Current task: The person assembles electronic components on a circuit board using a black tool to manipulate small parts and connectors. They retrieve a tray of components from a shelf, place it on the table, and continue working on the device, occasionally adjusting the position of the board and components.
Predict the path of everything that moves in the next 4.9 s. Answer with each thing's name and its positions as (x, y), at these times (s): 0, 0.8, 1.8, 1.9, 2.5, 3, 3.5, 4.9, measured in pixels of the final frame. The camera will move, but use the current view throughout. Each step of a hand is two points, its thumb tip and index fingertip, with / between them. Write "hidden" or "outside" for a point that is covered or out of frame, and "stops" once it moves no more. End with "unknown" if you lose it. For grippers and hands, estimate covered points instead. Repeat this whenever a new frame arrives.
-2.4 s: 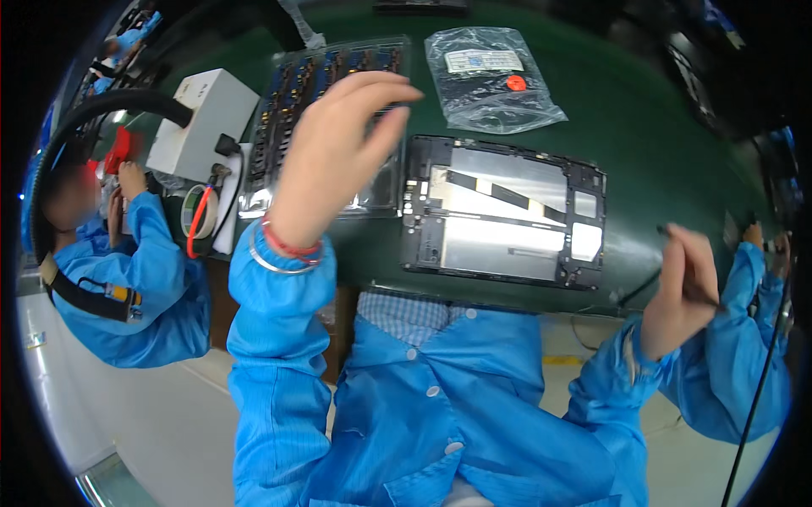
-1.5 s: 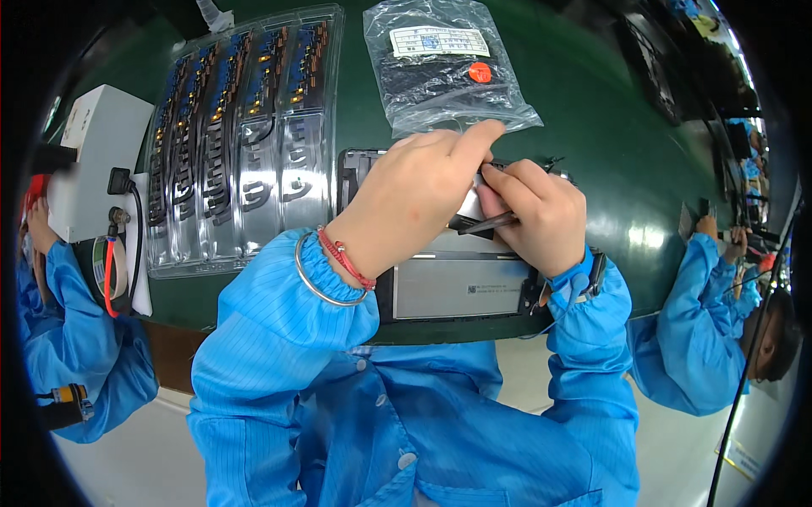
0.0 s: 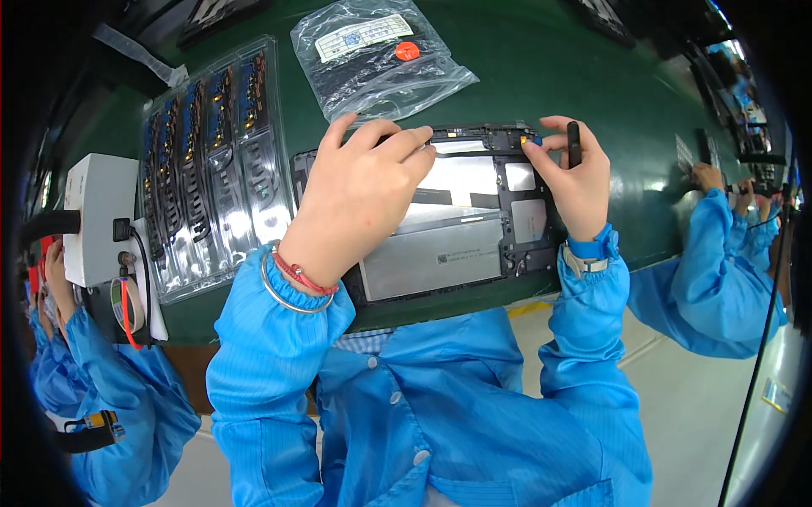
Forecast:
open tablet assembly: (429, 213) (429, 213) (424, 225) (432, 235) (652, 338) (452, 294) (425, 231) (504, 156)
black rectangular pad: hidden hidden (375, 148) (375, 148) (375, 148) (375, 148) (375, 148) (420, 173)
black pen-shaped tool: (574, 144) (538, 142) (466, 183) (472, 181) hidden hidden (560, 147) (620, 257)
left hand: (399, 169)/(425, 152) (441, 177)/(443, 171) (419, 332)/(439, 300) (440, 331)/(456, 300) (571, 333)/(636, 312) (468, 339)/(518, 328) (547, 307)/(545, 271) (371, 336)/(354, 309)
right hand: (531, 145)/(541, 126) (517, 143)/(530, 124) (478, 178)/(450, 155) (481, 177)/(451, 155) (630, 189)/(660, 133) (539, 302)/(568, 300) (560, 140)/(494, 82) (630, 219)/(619, 207)

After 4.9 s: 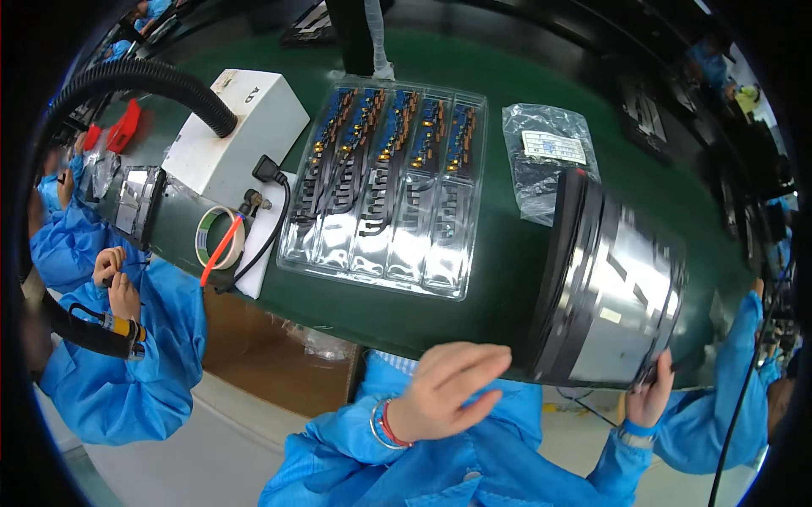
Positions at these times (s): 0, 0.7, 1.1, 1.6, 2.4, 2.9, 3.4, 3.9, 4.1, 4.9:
open tablet assembly: (615, 285) (508, 47) (486, 36) stops
black rectangular pad: (553, 273) (491, 62) (485, 61) (485, 61) hidden hidden hidden hidden hidden hidden
black pen-shaped tool: (650, 376) (643, 167) (607, 74) (630, 226) hidden hidden hidden hidden hidden hidden
left hand: (491, 380)/(504, 356) (425, 345)/(440, 326) (421, 341)/(440, 324) (420, 315)/(433, 306) unknown
right hand: (665, 351)/(661, 341) (572, 73)/(579, 84) (586, 71)/(584, 76) (624, 232)/(630, 209) unknown

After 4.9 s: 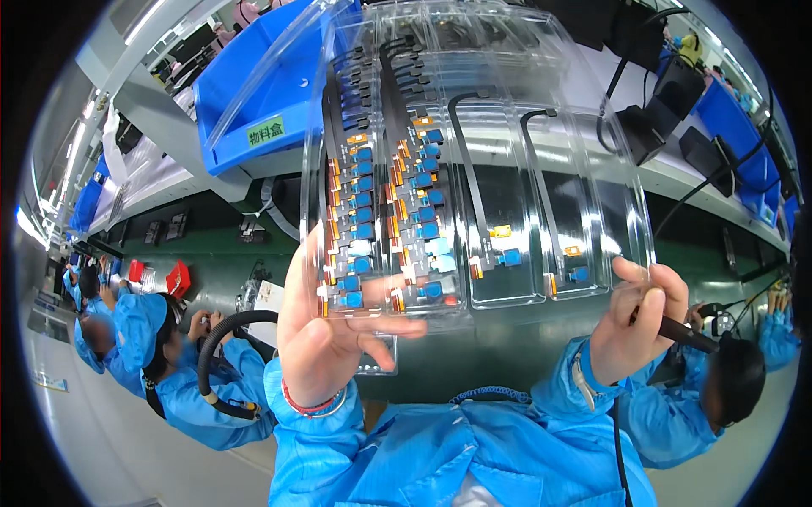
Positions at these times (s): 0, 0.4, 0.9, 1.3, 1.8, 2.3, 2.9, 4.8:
black pen-shaped tool: (683, 335) (674, 369) (667, 388) (669, 396) (664, 382) hidden hidden (642, 398)
partly filled clear tray of flex cables: (469, 171) (486, 219) (479, 239) (480, 252) (476, 257) (486, 255) (493, 243) (482, 269)
left hand: (320, 319)/(328, 215) (296, 347)/(308, 251) (312, 373)/(309, 268) (373, 404)/(347, 285) (371, 420)/(344, 288) (385, 423)/(355, 289) (396, 431)/(368, 304) (394, 449)/(378, 354)
right hand: (653, 295)/(655, 262) (654, 338)/(652, 303) (649, 364)/(651, 327) (662, 375)/(664, 335) (661, 363)/(661, 327) (665, 355)/(665, 324) (657, 369)/(664, 333) (625, 402)/(653, 325)

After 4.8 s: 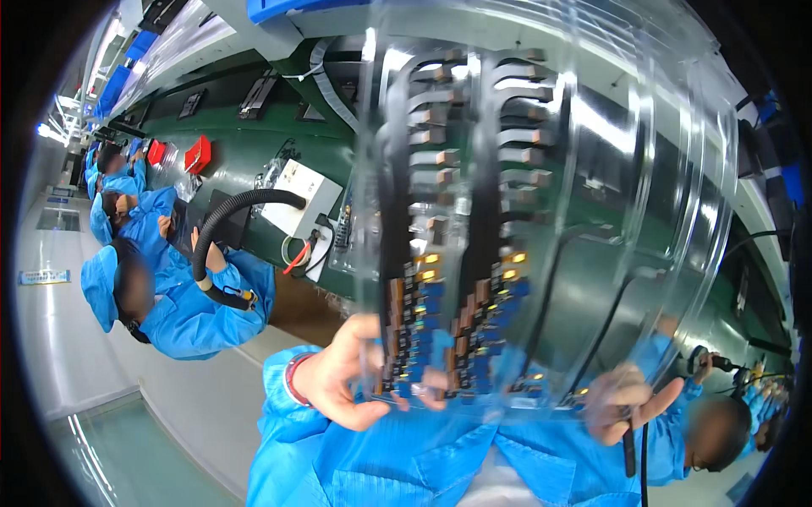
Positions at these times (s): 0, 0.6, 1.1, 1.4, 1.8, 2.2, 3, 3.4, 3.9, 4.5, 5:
black pen-shaped tool: (629, 444) (455, 322) (459, 273) (461, 246) (686, 44) (703, 34) hidden hidden (752, 279) (658, 403) (606, 423)
partly filled clear tray of flex cables: (539, 234) (379, 247) (379, 225) (382, 222) (433, 251) stops
full clear tray of flex cables: hidden hidden outside outside outside outside outside outside (602, 53) (540, 175) (501, 208)
left hand: (387, 410)/(399, 314) (335, 331)/(330, 298) (334, 273)/(329, 256) (350, 262)/(341, 241) (481, 16)/outside outside outside unknown
right hand: (614, 438)/(673, 380) (448, 328)/(454, 279) (409, 284)/(415, 274) (460, 248)/(457, 231) (677, 40)/(692, 51) (684, 19)/(675, 35) unknown

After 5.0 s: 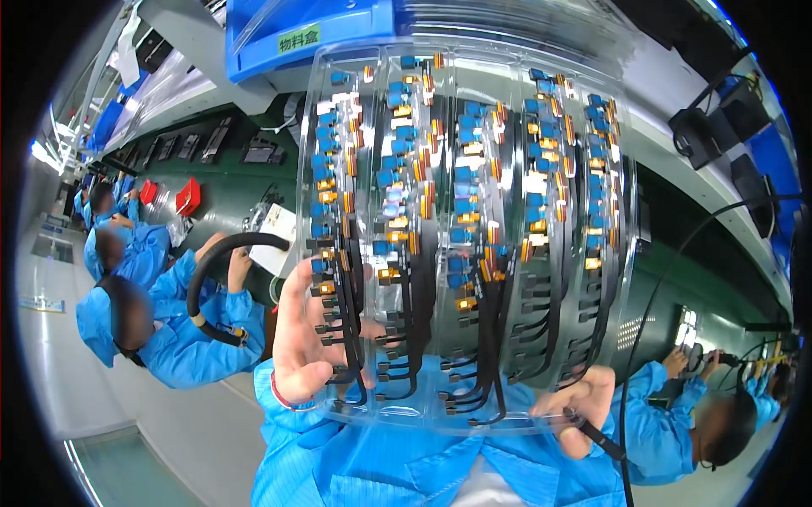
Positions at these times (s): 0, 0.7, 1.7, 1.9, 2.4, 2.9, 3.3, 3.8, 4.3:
black pen-shaped tool: (594, 433) (531, 363) (416, 312) (418, 298) (444, 294) (507, 302) (352, 221) (182, 140) hidden
full clear tray of flex cables: (463, 234) (468, 258) (372, 259) (369, 261) (383, 271) (411, 341) (272, 366) (86, 243) (98, 144)
left hand: (326, 367)/(300, 248) (398, 324)/(391, 278) (324, 272)/(320, 270) (325, 281)/(320, 281) (331, 292)/(334, 292) (308, 378)/(344, 354) (280, 429)/(249, 382) (99, 301)/(95, 276) (92, 173)/(95, 167)
right hand: (563, 438)/(579, 371) (525, 372)/(529, 344) (404, 317)/(415, 303) (405, 310)/(416, 297) (432, 317)/(434, 285) (487, 312)/(471, 303) (370, 319)/(353, 300) (181, 150)/(181, 123) (255, 101)/(239, 65)

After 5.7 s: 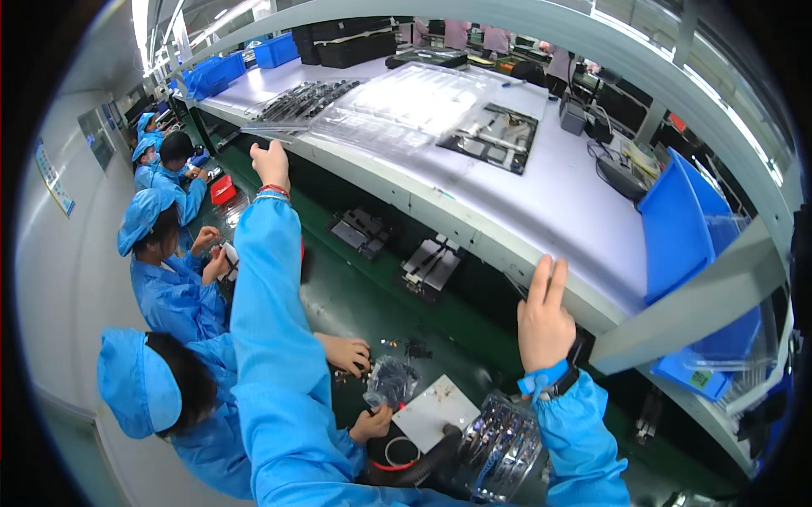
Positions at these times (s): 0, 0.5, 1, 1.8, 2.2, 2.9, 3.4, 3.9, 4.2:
black pen-shaped tool: (519, 286) (565, 432) (576, 494) (578, 469) hidden hidden hidden hidden hidden
full clear tray of flex cables: (302, 105) (524, 145) hidden hidden hidden hidden hidden hidden hidden
open tablet assembly: (648, 416) (648, 416) (648, 416) (648, 416) (648, 416) (642, 384) (602, 481) (569, 490) (558, 492)
black rectangular pad: hidden hidden hidden hidden hidden hidden (582, 492) outside (523, 495)
left hand: (273, 140)/(254, 145) outside outside (563, 480)/(564, 476) (566, 502)/(572, 501) outside/(581, 504) outside outside outside
right hand: (539, 300)/(547, 258) (509, 466)/(520, 451) (574, 494)/(579, 487) (575, 471)/(584, 460) (627, 438)/(642, 433) (634, 427)/(644, 416) outside (602, 496)/(612, 488) outside

